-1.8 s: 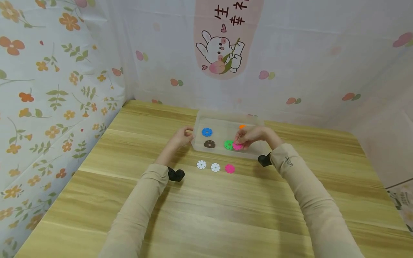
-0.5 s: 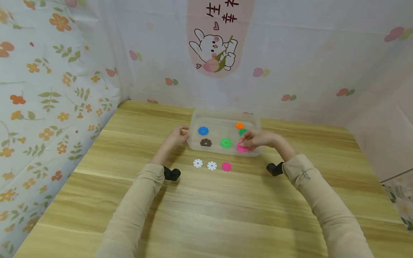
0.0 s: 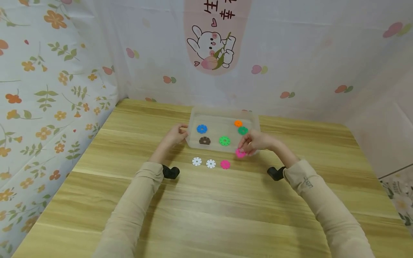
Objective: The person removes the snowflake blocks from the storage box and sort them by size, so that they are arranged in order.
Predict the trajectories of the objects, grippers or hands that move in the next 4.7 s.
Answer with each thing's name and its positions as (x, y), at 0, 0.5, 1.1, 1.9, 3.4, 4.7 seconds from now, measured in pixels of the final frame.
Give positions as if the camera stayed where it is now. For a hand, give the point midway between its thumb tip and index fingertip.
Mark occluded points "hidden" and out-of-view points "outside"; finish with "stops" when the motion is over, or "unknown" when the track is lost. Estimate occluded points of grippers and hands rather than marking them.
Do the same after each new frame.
small pink snowflake block: (241, 153) (239, 163) (239, 168) stops
right hand: (243, 151) (243, 160) (242, 159) (239, 133) (241, 122) (240, 124)

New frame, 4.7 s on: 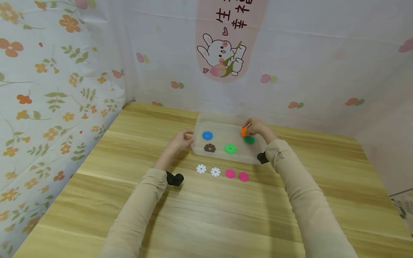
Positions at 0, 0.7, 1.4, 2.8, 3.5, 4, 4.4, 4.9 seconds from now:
small orange snowflake block: (245, 132) (247, 133) (249, 135) (259, 154) (261, 169) (260, 177) stops
right hand: (245, 131) (249, 132) (250, 134) (261, 154) (263, 168) (263, 175) (262, 175) (259, 163)

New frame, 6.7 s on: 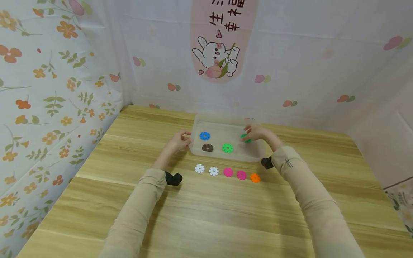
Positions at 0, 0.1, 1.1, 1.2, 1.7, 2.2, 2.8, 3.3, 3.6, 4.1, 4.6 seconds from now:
large dark green snowflake block: (246, 138) (246, 138) (246, 139) (245, 138) (245, 138) (246, 139) (243, 139) (240, 141) (239, 143) (233, 148) (222, 158)
right hand: (244, 135) (245, 135) (247, 133) (247, 135) (248, 138) (249, 137) (246, 137) (244, 139) (243, 140) (237, 146) (225, 155)

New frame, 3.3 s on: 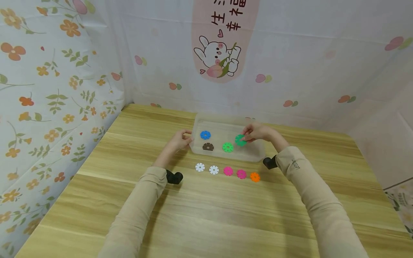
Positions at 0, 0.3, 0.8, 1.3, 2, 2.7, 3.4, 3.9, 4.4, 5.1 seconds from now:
large dark green snowflake block: (241, 140) (240, 142) (234, 147) (222, 157) (203, 173) (202, 183) stops
right hand: (245, 138) (244, 139) (238, 145) (225, 154) (207, 169) (205, 179) (209, 175) (215, 164) (225, 150) (232, 144)

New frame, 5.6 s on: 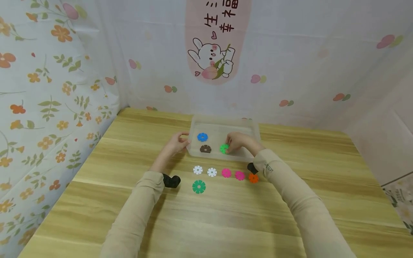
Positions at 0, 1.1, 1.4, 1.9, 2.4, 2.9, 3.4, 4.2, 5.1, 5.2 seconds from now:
large light green snowflake block: (225, 148) (227, 149) (227, 149) (228, 149) (229, 149) (229, 148) (228, 147) (225, 156) (216, 185) (216, 187)
right hand: (229, 149) (229, 149) (229, 148) (231, 148) (231, 148) (231, 146) (230, 144) (228, 155) (219, 183) (219, 184)

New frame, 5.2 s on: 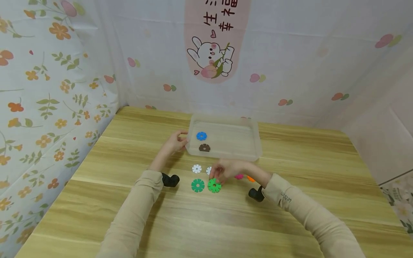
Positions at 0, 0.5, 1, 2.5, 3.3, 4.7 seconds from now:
right hand: (218, 183) (218, 179) (214, 172) (205, 143) (206, 147) (208, 147)

